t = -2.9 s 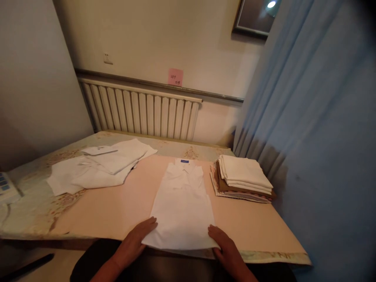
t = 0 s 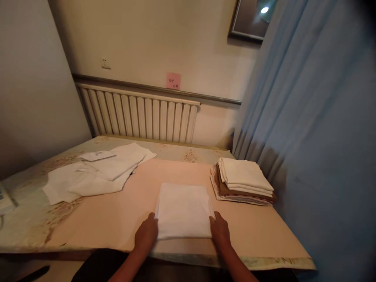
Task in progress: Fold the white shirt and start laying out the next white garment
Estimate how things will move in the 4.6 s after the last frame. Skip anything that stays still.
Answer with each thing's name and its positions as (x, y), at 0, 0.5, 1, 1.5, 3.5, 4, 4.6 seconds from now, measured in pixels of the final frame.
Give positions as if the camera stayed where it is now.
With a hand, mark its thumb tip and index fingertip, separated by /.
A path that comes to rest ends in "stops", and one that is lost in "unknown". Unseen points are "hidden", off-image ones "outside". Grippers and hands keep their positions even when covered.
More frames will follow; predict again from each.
white collared shirt: (184, 211) (184, 211) (184, 213) (180, 213) (170, 212) (176, 215) (174, 216)
left hand: (155, 219)/(154, 220) (180, 218)/(182, 206) (170, 218)/(169, 206) (161, 205)/(161, 196) (153, 190)/(158, 191) (151, 197)/(152, 195) (153, 201)/(153, 193)
right hand: (213, 217)/(211, 216) (190, 222)/(188, 209) (198, 227)/(196, 213) (186, 245)/(175, 229) unknown

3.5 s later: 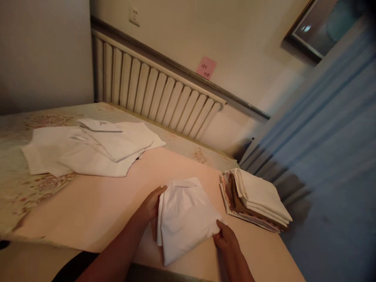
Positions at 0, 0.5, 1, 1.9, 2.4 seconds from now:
left hand: (168, 188)/(172, 189) (161, 194)/(162, 191) (163, 199)/(163, 188) (166, 200)/(166, 197) (165, 199)/(166, 198)

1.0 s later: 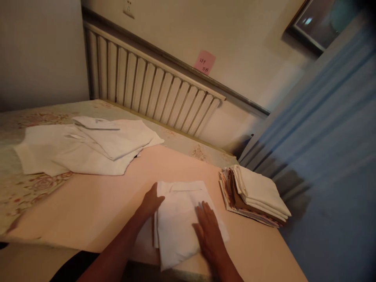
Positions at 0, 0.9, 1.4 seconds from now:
left hand: (162, 197)/(161, 186) (165, 197)/(165, 194) (164, 197)/(165, 196)
right hand: (198, 224)/(197, 208) (192, 223)/(190, 207) (205, 193)/(202, 189)

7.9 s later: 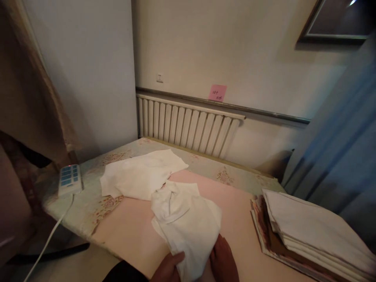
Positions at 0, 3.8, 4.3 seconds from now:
white garment with dark lettering: (188, 225) (206, 257) (206, 252)
left hand: (182, 261)/(184, 249) (172, 215)/(170, 216) (173, 203)/(172, 203)
right hand: (212, 245)/(208, 232) outside/(228, 279) outside/(226, 276)

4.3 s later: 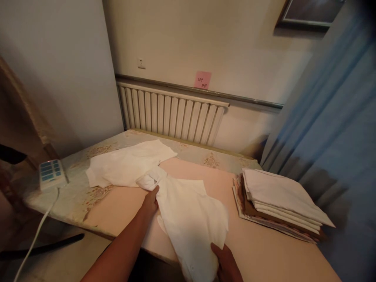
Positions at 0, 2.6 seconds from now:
white garment with dark lettering: (191, 222) (204, 238)
left hand: (161, 187)/(161, 187) (189, 275)/(188, 274)

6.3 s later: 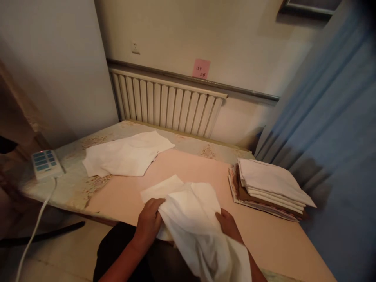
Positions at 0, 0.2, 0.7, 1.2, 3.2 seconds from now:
white garment with dark lettering: (193, 222) (189, 212) (205, 213) (177, 199) (186, 204)
left hand: (159, 209)/(165, 201) (148, 207)/(154, 204) (156, 203)/(151, 205) (151, 192)/(154, 199) (144, 210)/(144, 203)
right hand: (214, 207)/(214, 207) (224, 196)/(222, 195) (274, 171)/(270, 166) unknown

